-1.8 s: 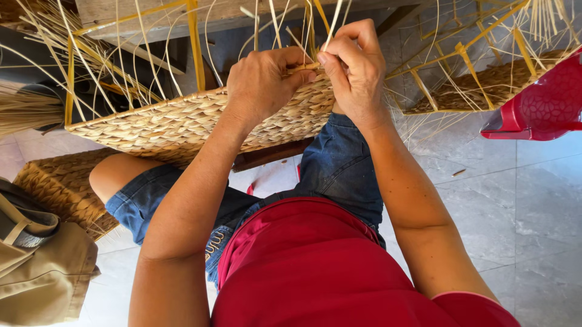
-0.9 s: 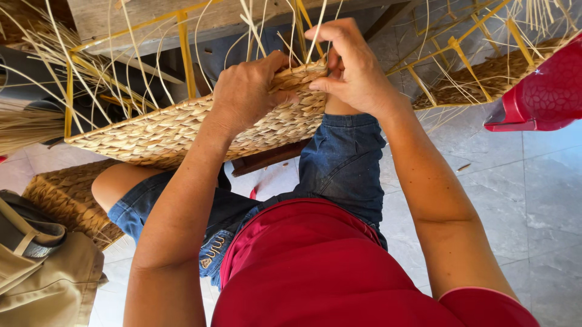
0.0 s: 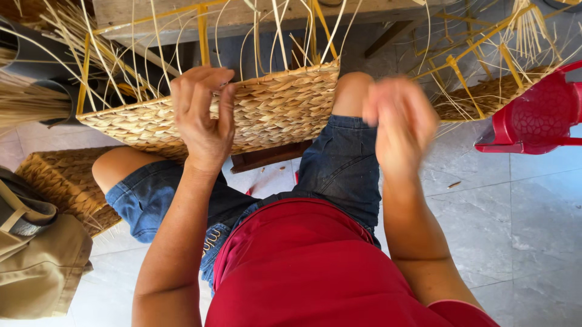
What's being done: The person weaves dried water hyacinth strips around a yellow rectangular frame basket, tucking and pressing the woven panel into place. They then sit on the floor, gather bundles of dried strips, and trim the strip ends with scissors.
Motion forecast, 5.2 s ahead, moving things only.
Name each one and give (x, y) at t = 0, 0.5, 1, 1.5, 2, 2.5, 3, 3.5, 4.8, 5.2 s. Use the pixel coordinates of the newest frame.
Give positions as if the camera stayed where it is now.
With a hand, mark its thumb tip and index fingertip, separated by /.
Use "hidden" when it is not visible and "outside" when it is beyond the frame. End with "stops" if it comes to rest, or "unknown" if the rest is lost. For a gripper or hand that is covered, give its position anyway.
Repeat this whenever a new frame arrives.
yellow-framed basket with woven base: (218, 95) (218, 99) (227, 104) (242, 106) (264, 87) (264, 83) (283, 71) (278, 73) (241, 113) (243, 116)
metal scissors: hidden hidden outside (401, 1) (464, 16) (517, 30) (559, 61) (570, 106) (385, 144) (375, 152)
left hand: (230, 82)/(226, 74) (191, 104)/(192, 100) (131, 132)/(114, 127) (119, 151)/(138, 130) (168, 126)/(157, 113) (188, 109)/(144, 100) (235, 92)/(214, 82) (162, 85)/(138, 79) (299, 143)/(296, 134) (302, 137)/(303, 139)
right hand: (386, 98)/(383, 89) outside/(504, 314) (523, 303)/(503, 284) outside (363, 6)/outside (512, 70)/(522, 41) (576, 70)/outside outside (432, 187)/(411, 139) (414, 188)/(401, 147)

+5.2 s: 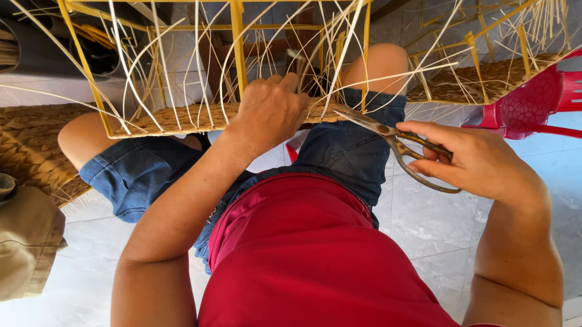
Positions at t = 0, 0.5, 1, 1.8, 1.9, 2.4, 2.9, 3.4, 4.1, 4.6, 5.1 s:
yellow-framed basket with woven base: (232, 77) (232, 77) (236, 76) (225, 70) (225, 70) (223, 68) (235, 64) (242, 60) (252, 66) (251, 66) (251, 53)
metal scissors: (391, 136) (378, 129) (370, 128) (431, 106) (408, 106) (360, 78) (372, 83) outside (471, 69) (333, 125) (326, 107)
left hand: (298, 107)/(299, 109) (310, 99)/(300, 99) (314, 99)/(303, 99) (291, 170)/(293, 132) (295, 127)/(282, 85) (282, 32)/(287, 28) unknown
right hand: (408, 168)/(400, 126) (394, 157)/(388, 119) (385, 153)/(379, 120) (403, 123)/(411, 103) (378, 120)/(389, 104) (340, 89)/(349, 75) (350, 86)/(353, 74) outside (438, 57)/(463, 43) (326, 141)/(332, 103) (318, 121)/(324, 89)

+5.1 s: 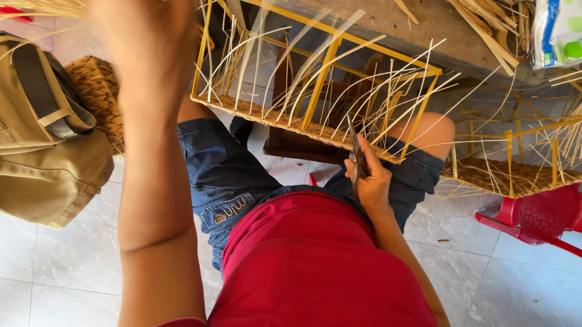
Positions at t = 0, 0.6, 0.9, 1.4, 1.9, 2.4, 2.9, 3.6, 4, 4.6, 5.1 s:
yellow-framed basket with woven base: (311, 86) (306, 82) (301, 79) (292, 85) (300, 136) (292, 93) (376, 63) (333, 93) (307, 96) (279, 83) (290, 81)
metal scissors: (356, 153) (350, 153) (342, 154) (402, 175) (453, 218) (450, 162) (520, 158) (451, 160) (416, 166) (390, 137) (403, 168)
right hand: (345, 163)/(360, 137) (339, 162)/(355, 135) (331, 164)/(348, 135) (388, 169)/(394, 160) (428, 207)/(443, 194) (418, 165)/(431, 147) (475, 156)/(491, 115) (424, 158)/(439, 148) (395, 157)/(409, 147) (358, 146)/(369, 137) (386, 159)/(397, 152)

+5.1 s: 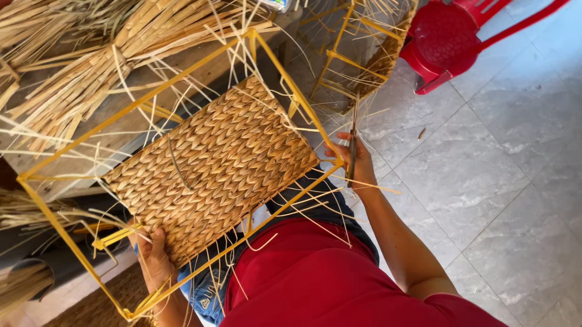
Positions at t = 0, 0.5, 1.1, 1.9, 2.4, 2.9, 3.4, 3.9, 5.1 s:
yellow-framed basket with woven base: (214, 163) (252, 158) (266, 138) (258, 53) (256, 113) (257, 101) (229, 81) (264, 17) (397, 88)
metal scissors: (353, 144) (407, 145) (430, 85) (449, 53) (377, 129) (411, 125) (398, 114) (473, 80) (511, 177)
left hand: (160, 228)/(141, 212) (191, 211)/(181, 196) (216, 188)/(208, 176) (185, 218)/(180, 202) (163, 208)/(169, 195) (164, 184)/(169, 173) (141, 199)/(148, 188) (196, 177)/(169, 157) (282, 109)/(286, 99)
right hand: (335, 148)/(338, 137) (387, 148)/(391, 138) (401, 107)/(408, 85) (405, 73)/(432, 34) (348, 142)/(354, 124) (382, 138)/(389, 104) (377, 118)/(379, 104) (432, 88)/(453, 81) (481, 171)/(490, 167)

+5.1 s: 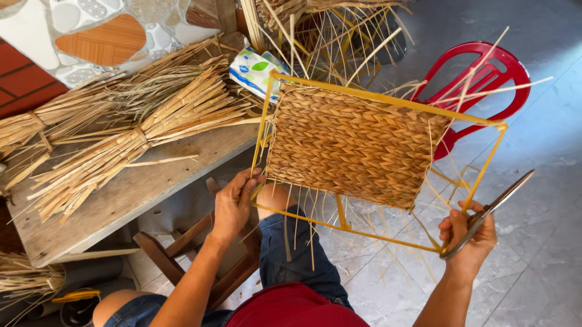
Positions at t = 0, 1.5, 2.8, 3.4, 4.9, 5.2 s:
yellow-framed basket with woven base: (356, 145) (446, 98) (460, 168) (449, 39) (326, 25) (326, 25)
metal scissors: (484, 213) (508, 249) (506, 289) (514, 181) (324, 176) (300, 182)
tied bundle of dried hyacinth strips: (305, 9) (305, 9) outside outside (128, 165) (139, 167)
left hand: (254, 179)/(256, 169) (235, 147)/(237, 138) outside (68, 36)/(63, 5) (187, 239)/(140, 241) (187, 204)/(123, 202)
right hand: (455, 210)/(462, 205) (519, 228)/(532, 229) (515, 272)/(512, 273) (515, 162)/(524, 160) (313, 187)/(310, 172) (292, 193)/(293, 176)

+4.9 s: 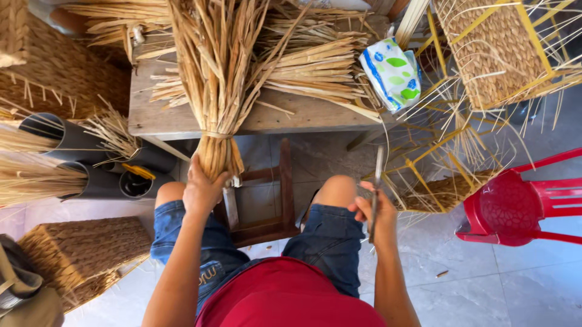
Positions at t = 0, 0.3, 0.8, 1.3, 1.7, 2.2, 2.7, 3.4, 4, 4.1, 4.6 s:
metal scissors: (376, 193) (349, 185) (318, 176) (317, 181) (315, 218) (300, 235) (304, 262) outside outside outside outside
tied bundle of dried hyacinth strips: (218, 86) (225, 94) (203, 67) (196, 102) (189, 131) (183, 119) (199, 65) outside outside outside outside
left hand: (228, 174)/(193, 153) (245, 146)/(199, 115) (228, 118)/(178, 78) (187, 98)/(206, 95) (202, 154)/(201, 144) (215, 174)/(214, 167) (215, 90)/(222, 89) outside outside outside outside
right hand: (360, 196)/(364, 181) (336, 189)/(346, 176) (316, 178)/(326, 169) (317, 184)/(325, 176) (313, 225)/(323, 215) (298, 243)/(308, 232) (295, 256)/(312, 255) outside outside outside outside

